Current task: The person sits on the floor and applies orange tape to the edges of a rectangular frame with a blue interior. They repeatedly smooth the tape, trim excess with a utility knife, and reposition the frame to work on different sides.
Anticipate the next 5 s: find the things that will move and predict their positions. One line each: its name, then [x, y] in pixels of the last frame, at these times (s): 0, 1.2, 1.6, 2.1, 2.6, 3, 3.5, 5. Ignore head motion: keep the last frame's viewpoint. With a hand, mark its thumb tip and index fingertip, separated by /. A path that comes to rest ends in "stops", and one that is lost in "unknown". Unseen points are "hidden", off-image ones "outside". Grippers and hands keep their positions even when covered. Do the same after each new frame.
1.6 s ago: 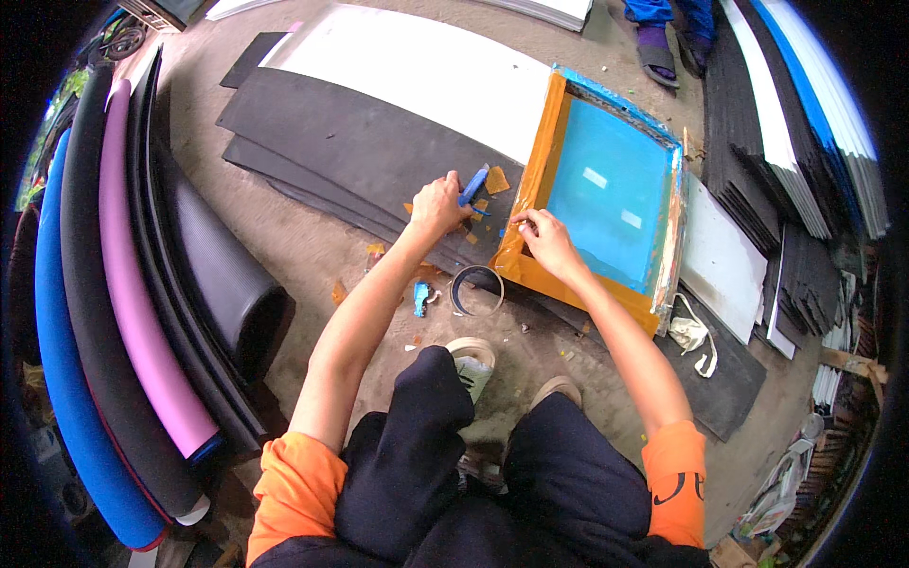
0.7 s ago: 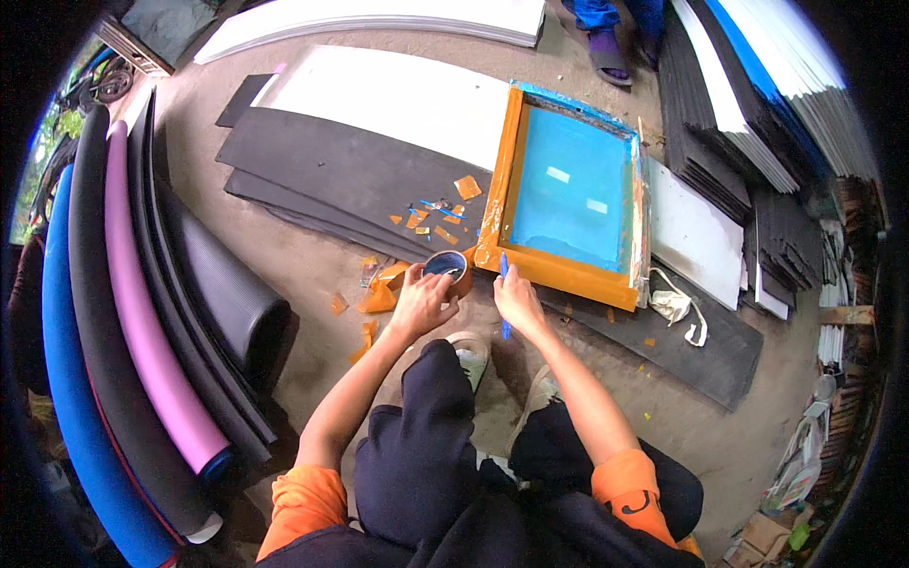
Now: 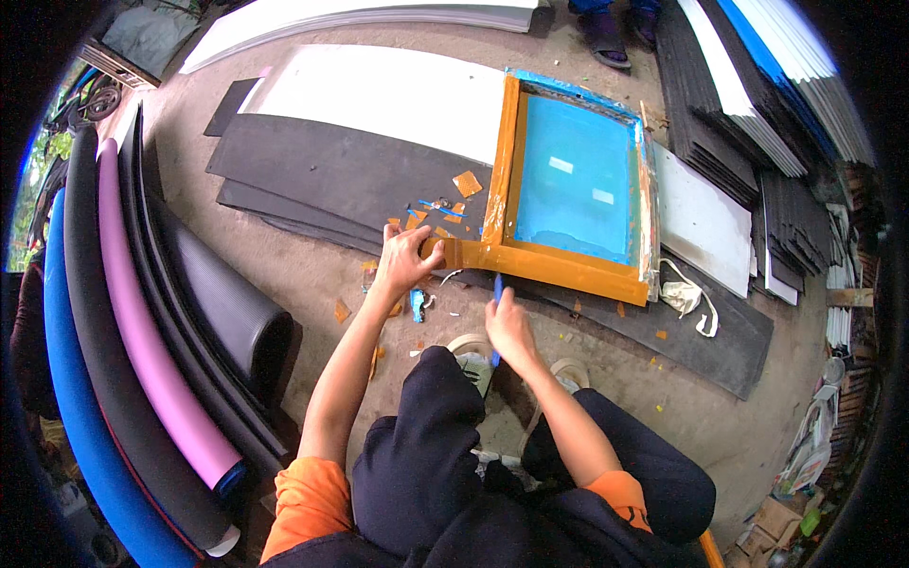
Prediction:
roll of orange tape: [435, 253] [413, 198] stops
blue utility knife: [497, 312] [456, 210] stops
strip of orange tape: [568, 273] [568, 273] [582, 274] [583, 280] [596, 292] [594, 292] [611, 212] [577, 269]
left hand: [443, 246]/[430, 239] [444, 231]/[446, 208] [499, 251]/[500, 242] [492, 260]/[491, 247] [496, 268]/[497, 261] [493, 262]/[488, 250] [521, 179]/[512, 177] [497, 238]/[501, 240]
right hand: [494, 298]/[506, 295] [556, 236]/[548, 220] [644, 287]/[644, 277] [645, 294]/[648, 290] [654, 304]/[657, 297] [666, 300]/[668, 297] [684, 237]/[683, 235] [642, 277]/[644, 277]

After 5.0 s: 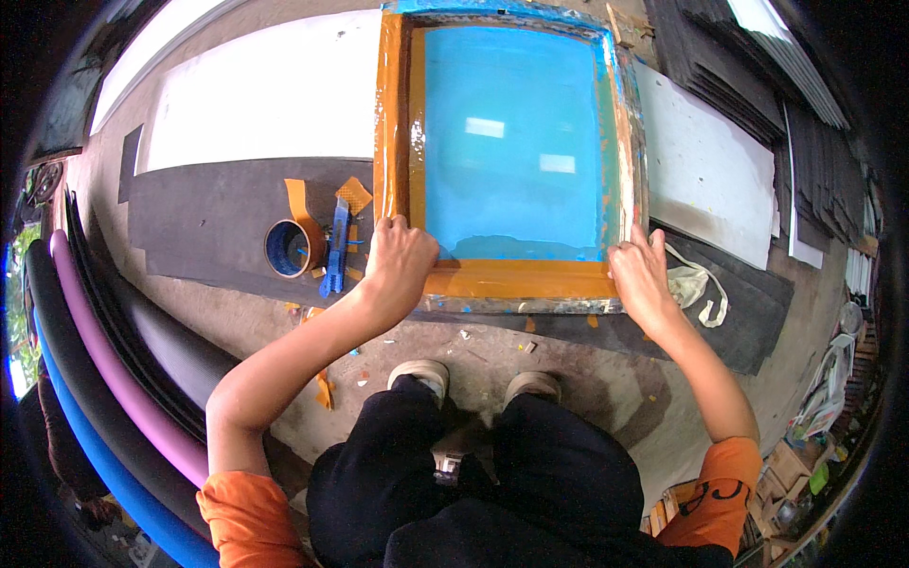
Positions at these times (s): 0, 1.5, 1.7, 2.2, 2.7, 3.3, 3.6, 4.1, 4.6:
left hand: [403, 261]/[410, 259] [413, 266]/[414, 265] [410, 257]/[413, 246] [505, 288]/[503, 253] [436, 311]/[453, 261] [431, 318]/[429, 277] [458, 333]/[472, 265] [613, 294]/[596, 249] [596, 267]/[599, 248]
right hand: [620, 267]/[623, 268] [617, 270]/[620, 256] [618, 266]/[617, 251] [527, 287]/[528, 280] [579, 318]/[592, 281] [605, 314]/[603, 286] [620, 288]/[625, 249] [633, 257]/[640, 224] [632, 254]/[638, 222]

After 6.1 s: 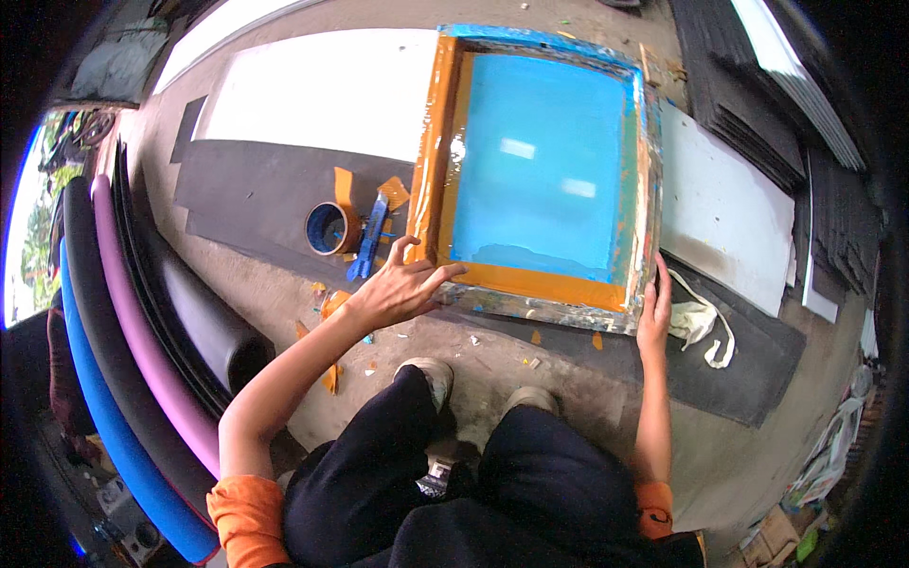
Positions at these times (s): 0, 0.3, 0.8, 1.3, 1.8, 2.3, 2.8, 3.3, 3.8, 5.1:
roll of orange tape: [331, 229] [331, 229] [331, 229] [331, 229] [328, 229] [320, 248] [345, 286] [386, 299] [382, 313] [332, 298]
left hand: [439, 305]/[464, 266] [412, 306]/[405, 243] [417, 305]/[407, 239] [417, 294]/[406, 238] [348, 255]/[335, 239] [329, 254]/[324, 248] [391, 262]/[363, 253] [413, 274]/[377, 270] [416, 276]/[382, 272] [390, 244]/[370, 247]
right hand: [652, 284]/[657, 259] [585, 306]/[590, 296] [437, 292]/[448, 283] [429, 285]/[445, 273] [379, 168]/[360, 157] [421, 183]/[428, 175] [636, 297]/[670, 276] [628, 311]/[659, 310] [624, 308]/[651, 304] [456, 304]/[430, 263]

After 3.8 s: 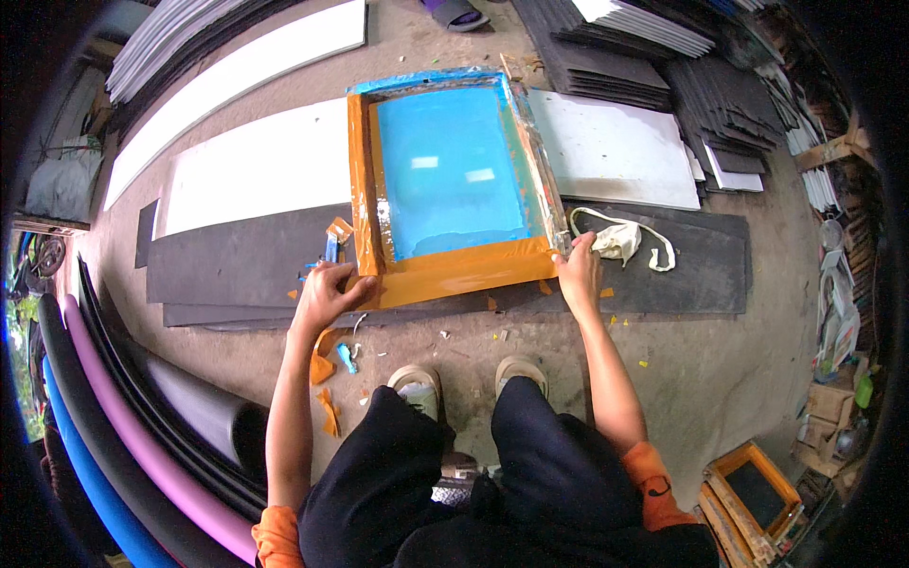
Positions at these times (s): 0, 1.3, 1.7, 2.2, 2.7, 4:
roll of orange tape: [351, 290] [309, 299] [296, 309] [296, 309] [296, 309] [313, 297]
blue utility knife: [331, 248] [331, 248] [331, 253] [342, 244] [344, 234] [404, 315]
left hand: [372, 278]/[345, 289] [346, 273]/[331, 283] [335, 261]/[324, 271] [351, 251]/[328, 241] [349, 239]/[336, 229] [351, 293]/[329, 273]
right hand: [556, 256]/[577, 243] [415, 304]/[382, 274] [411, 302]/[388, 275] [403, 277]/[392, 269] [373, 243]/[370, 222] [386, 300]/[404, 282]

